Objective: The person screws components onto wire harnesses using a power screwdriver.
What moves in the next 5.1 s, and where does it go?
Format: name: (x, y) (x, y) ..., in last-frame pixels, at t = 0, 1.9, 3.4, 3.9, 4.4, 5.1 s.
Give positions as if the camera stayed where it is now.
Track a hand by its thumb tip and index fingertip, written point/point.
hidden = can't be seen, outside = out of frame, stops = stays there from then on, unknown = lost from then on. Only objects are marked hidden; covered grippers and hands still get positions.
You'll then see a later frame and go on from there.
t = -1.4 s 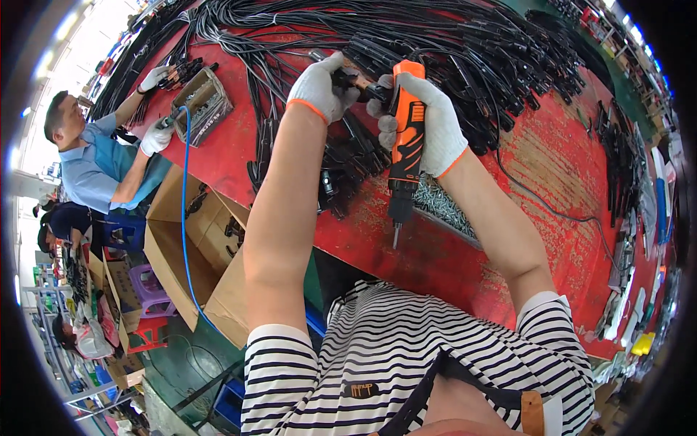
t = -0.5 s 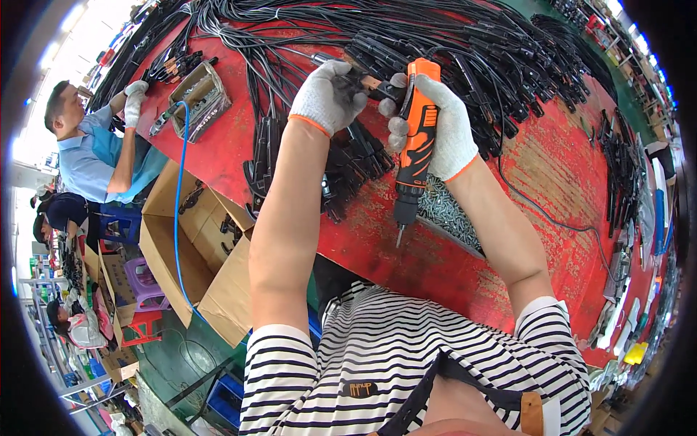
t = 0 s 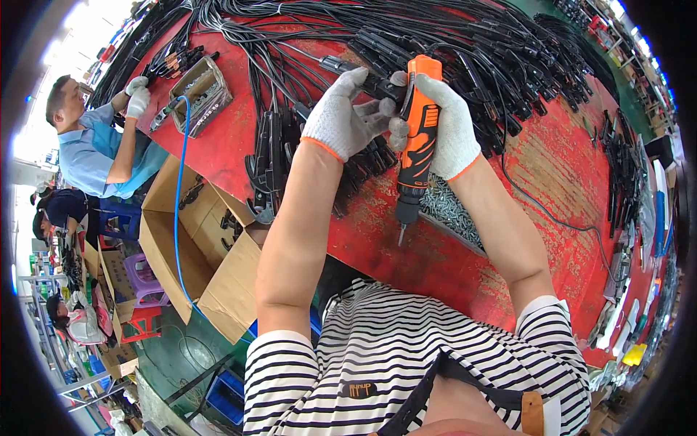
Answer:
orange and black power screwdriver: (418, 136) (493, 142) (402, 43) (401, 41) (348, 49) (444, 49)
black electrode clamp with cable: (368, 82) (323, 101) (318, 97) (320, 97) (322, 100) (295, 103)
left hand: (362, 73)/(371, 78) (309, 89)/(322, 102) (303, 97)/(327, 106) (310, 95)/(318, 95) (311, 95)/(328, 99) (291, 97)/(291, 88)
right hand: (423, 77)/(399, 83) (512, 110)/(516, 91) outside outside outside outside

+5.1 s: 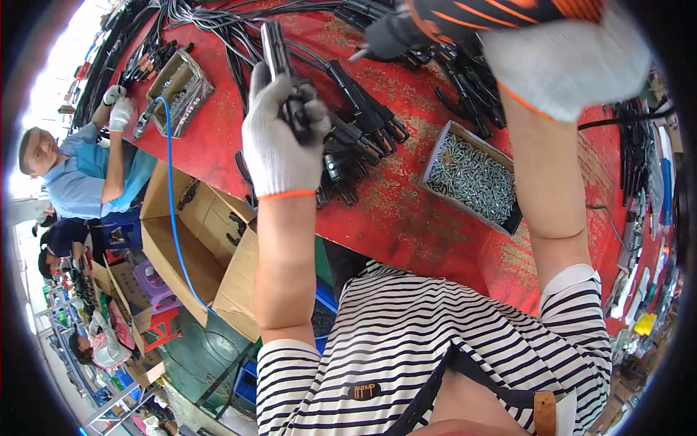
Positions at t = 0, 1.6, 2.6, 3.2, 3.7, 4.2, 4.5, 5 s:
orange and black power screwdriver: (490, 11) (638, 160) (450, 98) (452, 101) (465, 99) (466, 98) (462, 106) (451, 114)
black electrode clamp with cable: hidden (390, 38) (378, 33) (360, 36) (362, 33) (360, 41) (373, 44) (383, 53)
left hand: (280, 77)/(279, 66) (352, 27)/(356, 25) (339, 18)/(352, 21) (317, 16)/(335, 18) (310, 22)/(335, 17) (310, 25)/(331, 25) (344, 27)/(361, 28) (363, 35)/(397, 47)

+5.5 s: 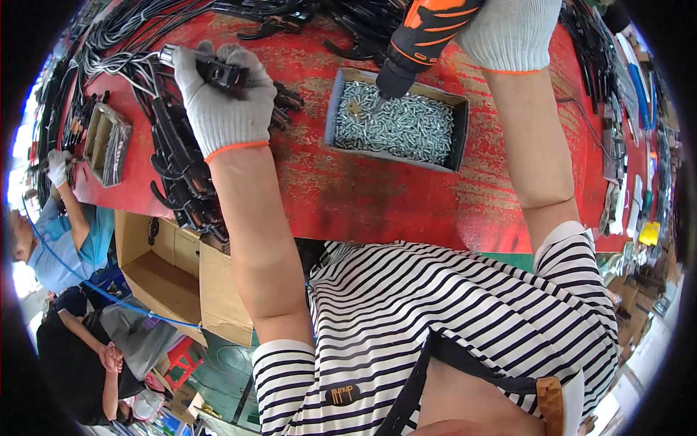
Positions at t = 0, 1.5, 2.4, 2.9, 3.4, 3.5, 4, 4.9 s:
orange and black power screwdriver: (436, 16) (386, 43) outside outside (196, 2) (172, 13) (165, 14) (174, 36)
small silver screw: hidden hidden (295, 55) (143, 72) (170, 84) (153, 91) (149, 88) hidden
left hand: (180, 52)/(203, 51) (192, 56)/(215, 58) (184, 64)/(221, 64) (181, 68)/(219, 62) (181, 70)/(214, 68) (180, 70)/(216, 68) (178, 67)/(218, 64) (189, 58)/(212, 62)

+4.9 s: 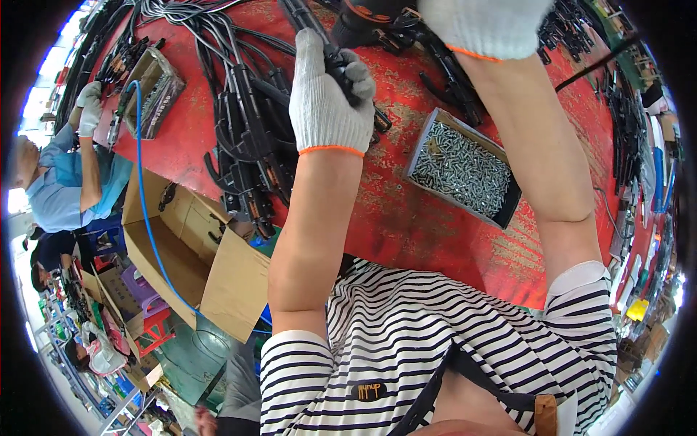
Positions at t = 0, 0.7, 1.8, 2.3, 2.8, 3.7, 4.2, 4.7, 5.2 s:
orange and black power screwdriver: (370, 13) (664, 199) (640, 152) (633, 141) (587, 105) (388, 70) (407, 65) (429, 78) (394, 104)
black electrode clamp with cable: (329, 52) (287, 95) hidden hidden hidden hidden hidden hidden hidden
black electrode clamp with cable: hidden hidden (367, 6) (376, 1) outside (299, 36) (296, 34) (306, 21) (294, 35)
left hand: (305, 35)/(325, 50) (332, 113)/(303, 107) outside/(344, 1) outside outside (277, 30)/(281, 37) (282, 20)/(290, 34) (277, 3)/(296, 17) (285, 22)/(301, 33)

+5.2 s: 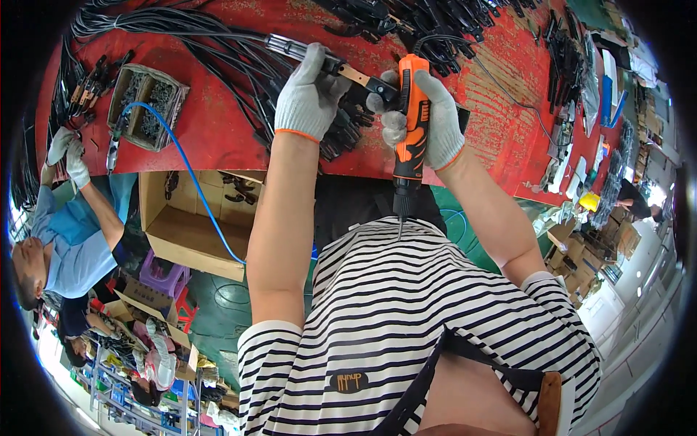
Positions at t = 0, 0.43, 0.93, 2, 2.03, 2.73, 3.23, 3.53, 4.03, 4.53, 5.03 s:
orange and black power screwdriver: (412, 129) (413, 130) (424, 128) (464, 84) (463, 84) (458, 82) (457, 82) (483, 84) (507, 82) (460, 62) (432, 64)
black electrode clamp with cable: (335, 69) (350, 80) (363, 83) (344, 85) (344, 85) (339, 85) (345, 85) (343, 84) (330, 92) (317, 96) (315, 98)
small silver screw: hidden hidden hidden hidden hidden hidden hidden hidden (419, 95) (347, 100) (325, 109)
left hand: (315, 48)/(325, 53) (346, 68)/(350, 74) (351, 64)/(361, 71) (333, 72)/(341, 72) (333, 73)/(341, 73) (329, 72)/(343, 81) (336, 71)/(341, 74) (336, 70)/(340, 70) (309, 86)/(343, 95) (309, 91)/(313, 93) (308, 90)/(310, 87)
right hand: (422, 70)/(388, 77) (416, 72)/(384, 83) (424, 79)/(389, 88) (472, 71)/(476, 57) (475, 72)/(478, 57) (456, 67)/(465, 53) (455, 65)/(464, 52) (510, 70)/(505, 58) (560, 62)/(547, 51) (533, 18)/(503, 5) (495, 0)/outside

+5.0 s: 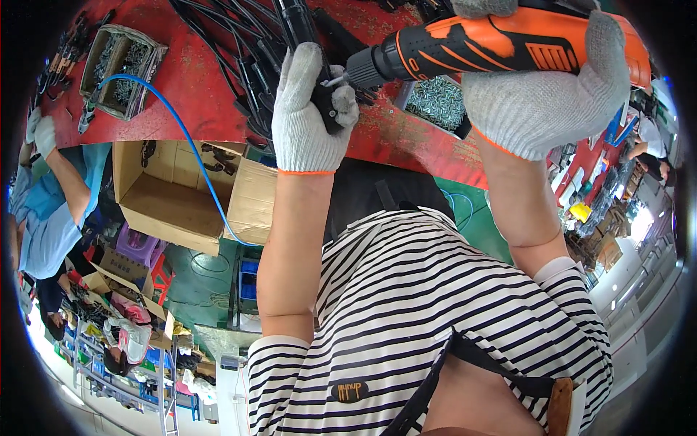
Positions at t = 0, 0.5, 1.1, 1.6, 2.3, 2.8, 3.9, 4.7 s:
orange and black power screwdriver: (495, 49) (499, 44) (459, 36) (592, 71) (576, 146) (571, 142) (458, 68) (450, 90)
black electrode clamp with cable: (311, 65) (314, 61) (312, 65) (287, 103) (296, 99) hidden hidden hidden
black electrode clamp with cable: hidden hidden hidden hidden hidden outside outside (339, 12)
left hand: (304, 54)/(308, 51) (306, 50)/(308, 45) (309, 47)/(310, 44) (288, 101)/(295, 97) (342, 101)/(287, 83) outside outside outside

